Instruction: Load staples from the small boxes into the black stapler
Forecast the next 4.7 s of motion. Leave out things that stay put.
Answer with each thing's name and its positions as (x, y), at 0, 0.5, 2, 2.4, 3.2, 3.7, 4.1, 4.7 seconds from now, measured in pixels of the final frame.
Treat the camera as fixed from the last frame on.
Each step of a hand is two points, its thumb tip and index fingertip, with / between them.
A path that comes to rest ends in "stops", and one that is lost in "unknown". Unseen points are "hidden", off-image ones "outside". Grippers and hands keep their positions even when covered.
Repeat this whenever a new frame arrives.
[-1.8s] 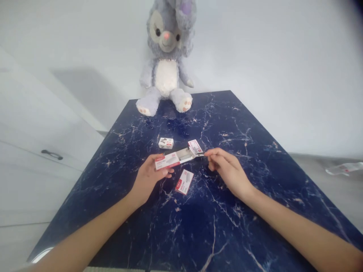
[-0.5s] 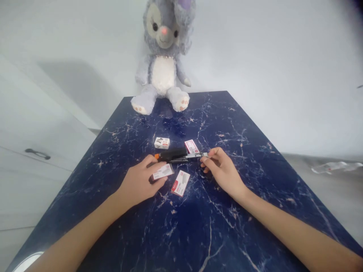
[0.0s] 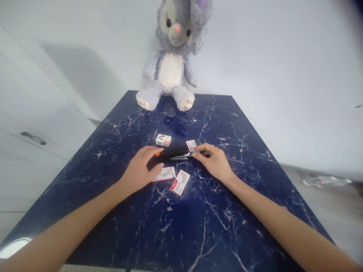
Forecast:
right hand: (195, 155)/(196, 152) (196, 153)/(195, 152) (199, 152)/(198, 153) (199, 152)/(197, 148) (204, 150)/(201, 150) (198, 158)/(195, 157) (197, 157)/(195, 154) (204, 151)/(202, 147)

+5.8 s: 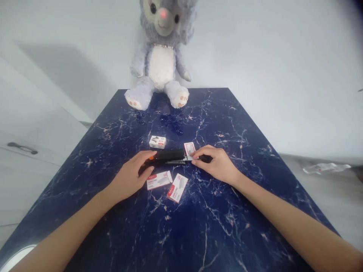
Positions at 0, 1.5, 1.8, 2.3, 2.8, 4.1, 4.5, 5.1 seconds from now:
red and white staple box: (159, 180) (159, 180) (159, 180) (159, 180) (162, 190) (169, 185) (161, 176) (170, 177)
red and white staple box: (178, 187) (178, 187) (178, 187) (183, 180) (182, 194) (182, 189) (183, 181) (188, 184)
left hand: (151, 167)/(156, 153) (158, 170)/(158, 152) (153, 166)/(156, 156) (147, 173)/(152, 170) (163, 196)/(170, 184) (162, 190)/(165, 176) (158, 190)/(159, 171) (161, 186)/(165, 173)
right hand: (196, 161)/(194, 160) (195, 179)/(190, 168) (195, 173)/(191, 164) (183, 190)/(179, 178) (182, 203)/(176, 185) (183, 197)/(179, 176) (182, 194)/(180, 167) (184, 186)/(183, 166)

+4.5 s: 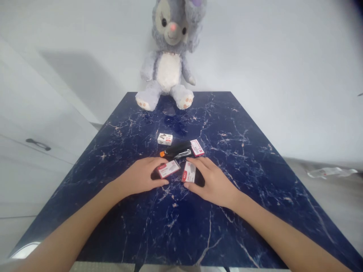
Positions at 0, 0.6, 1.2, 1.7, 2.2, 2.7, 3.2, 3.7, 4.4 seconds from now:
red and white staple box: (168, 168) (177, 169) (181, 174) (178, 170) (180, 168) (181, 167) (186, 163) (182, 168) (182, 168)
red and white staple box: (189, 172) (194, 174) (194, 180) (194, 180) (194, 174) (189, 176) (186, 174) (183, 180) (183, 180)
staple box with red-bordered label: (197, 147) (197, 147) (197, 147) (197, 147) (197, 147) (197, 147) (202, 157) (205, 173) (205, 173)
left hand: (166, 180)/(167, 163) (169, 176)/(173, 165) (173, 181)/(175, 170) (174, 176)/(174, 167) (173, 176)/(175, 169) (184, 185)/(178, 172) (178, 182)/(184, 171) (164, 155)/(167, 150) (161, 158)/(162, 150)
right hand: (188, 183)/(187, 159) (190, 176)/(190, 158) (195, 169)/(193, 169) (197, 171)/(187, 166) (195, 170)/(201, 166) (202, 163)/(200, 158) (201, 169)/(201, 151) (191, 157)/(189, 150) (191, 156)/(192, 154)

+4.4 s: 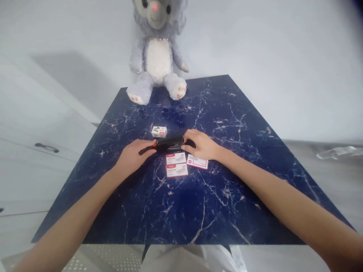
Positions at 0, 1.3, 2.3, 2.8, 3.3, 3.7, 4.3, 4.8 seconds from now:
red and white staple box: (176, 159) (176, 159) (176, 159) (177, 159) (178, 160) (184, 157) (177, 171) (174, 161)
red and white staple box: (177, 170) (177, 170) (177, 170) (173, 172) (174, 180) (170, 181) hidden hidden
staple box with red-bordered label: (197, 162) (197, 162) (198, 159) (178, 168) (174, 174) (171, 175) (175, 175) (174, 166)
left hand: (155, 150)/(155, 142) (158, 152)/(156, 146) (170, 180)/(176, 167) (169, 175)/(175, 158) (163, 179)/(166, 174) (161, 182)/(167, 172) (172, 175)/(176, 161) (168, 174)/(167, 161)
right hand: (183, 146)/(185, 144) (184, 149)/(190, 148) (197, 165)/(198, 162) (178, 175)/(169, 170) (195, 165)/(178, 168) (191, 164)/(184, 161) (184, 177)/(171, 170) (194, 149)/(189, 143)

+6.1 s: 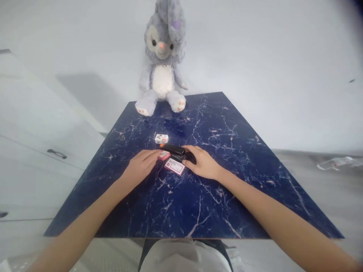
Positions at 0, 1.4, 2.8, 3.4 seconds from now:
red and white staple box: (164, 155) (168, 157) (168, 161) (169, 162)
small white box with black picture: (162, 139) (162, 139) (165, 141) (168, 147)
left hand: (156, 160)/(164, 154) (171, 168)/(170, 149) (165, 143)/(166, 128) (169, 173)/(166, 144)
right hand: (186, 160)/(182, 150) (181, 169)/(180, 157) (180, 169)/(179, 160) (182, 167)/(178, 153)

